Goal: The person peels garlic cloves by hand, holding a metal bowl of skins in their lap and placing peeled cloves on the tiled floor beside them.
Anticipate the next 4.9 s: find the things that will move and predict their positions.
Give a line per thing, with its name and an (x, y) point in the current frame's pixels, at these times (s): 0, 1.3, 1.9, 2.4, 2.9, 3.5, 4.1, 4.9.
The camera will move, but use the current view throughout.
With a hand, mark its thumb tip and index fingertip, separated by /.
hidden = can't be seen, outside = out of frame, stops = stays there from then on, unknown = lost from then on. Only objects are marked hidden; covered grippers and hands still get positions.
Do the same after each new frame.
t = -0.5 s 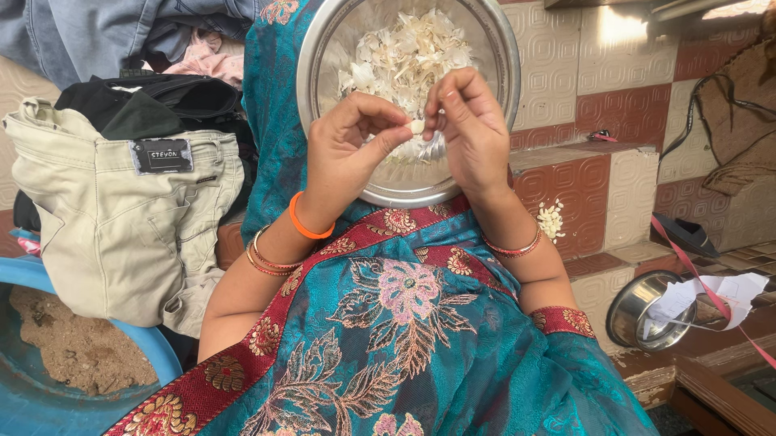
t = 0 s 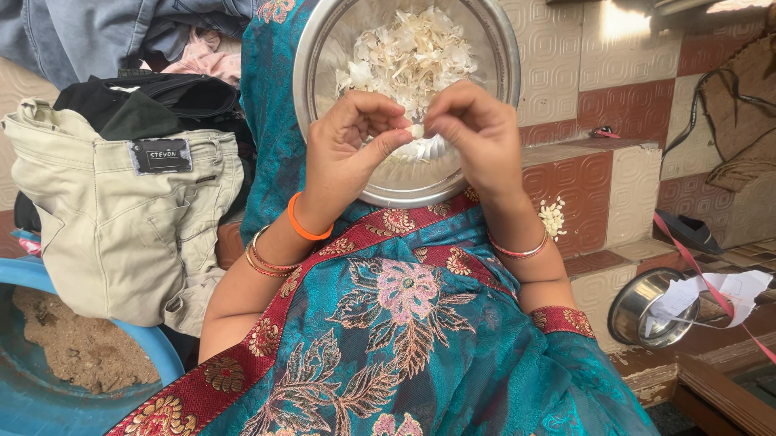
garlic clove: (416, 130) (422, 132) (409, 126) (568, 113) hidden hidden hidden hidden
pile of papery garlic skins: (410, 63) (410, 63) (410, 63) (424, 88) (422, 91) (415, 88) (415, 88) (405, 87)
left hand: (405, 135)/(396, 111) (406, 141)/(404, 124) (401, 132)/(377, 105) (393, 137)/(411, 123) (368, 72)/(385, 66) (366, 108)/(367, 106) (358, 95)/(369, 83) (329, 72)/(354, 49)
right hand: (426, 126)/(429, 114) (429, 135)/(432, 127) (418, 141)/(419, 130) (574, 114)/(575, 112) (561, 209)/(563, 209) (457, 126)/(459, 105) (452, 87)/(453, 83) (415, 135)/(412, 126)

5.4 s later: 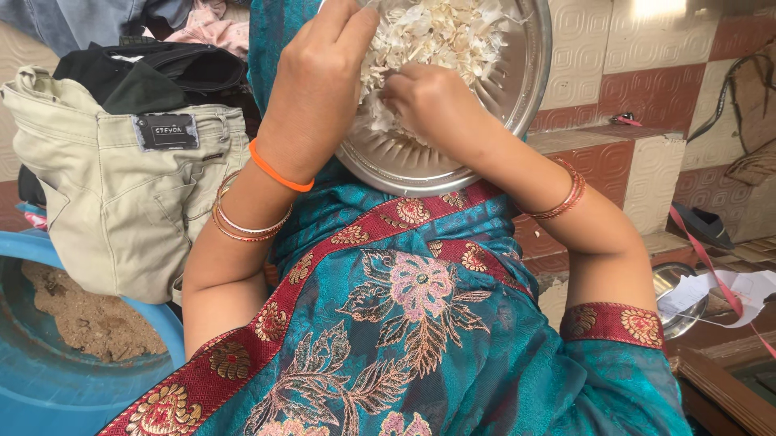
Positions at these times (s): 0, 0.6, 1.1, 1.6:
pile of papery garlic skins: (430, 51) (416, 94) (429, 82) (432, 73)
left hand: (351, 51)/(372, 17) (379, 73)/(402, 37) (371, 65)/(355, 20) (241, 92)/(222, 66)
right hand: (389, 100)/(393, 95) (440, 62)/(413, 34) (459, 59)/(460, 37) (495, 68)/(488, 42)

